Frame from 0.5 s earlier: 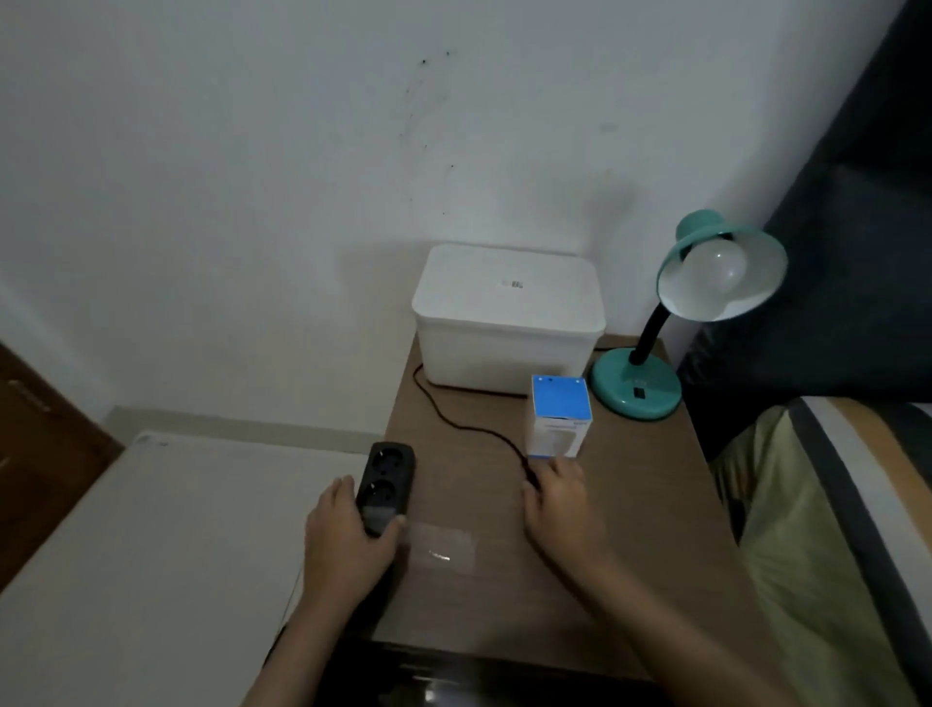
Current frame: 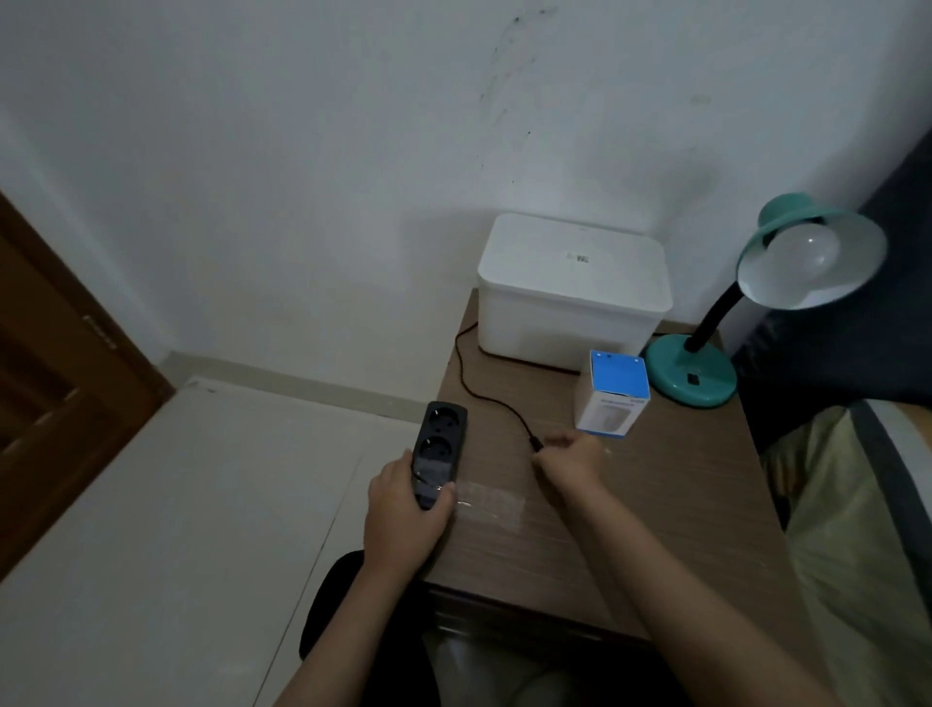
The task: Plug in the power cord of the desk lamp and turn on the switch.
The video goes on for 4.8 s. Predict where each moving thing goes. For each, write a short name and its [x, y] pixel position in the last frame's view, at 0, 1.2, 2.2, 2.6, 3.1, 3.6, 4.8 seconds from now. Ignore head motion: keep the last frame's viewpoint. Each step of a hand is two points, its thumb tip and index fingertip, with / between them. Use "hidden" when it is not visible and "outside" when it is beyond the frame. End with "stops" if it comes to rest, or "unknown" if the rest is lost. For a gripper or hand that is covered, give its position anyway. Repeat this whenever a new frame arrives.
black lamp plug with cord: [539, 448] [457, 417] [444, 416] stops
left hand: [453, 485]/[416, 458] [456, 485]/[416, 448] [486, 481]/[448, 442] [700, 468]/[692, 429] [682, 412]/[667, 372] stops
right hand: [537, 455]/[541, 442] [452, 416]/[456, 416] [537, 474]/[534, 454] [723, 440]/[719, 430] [704, 403]/[700, 382] [704, 400]/[694, 387] [701, 402]/[696, 374]

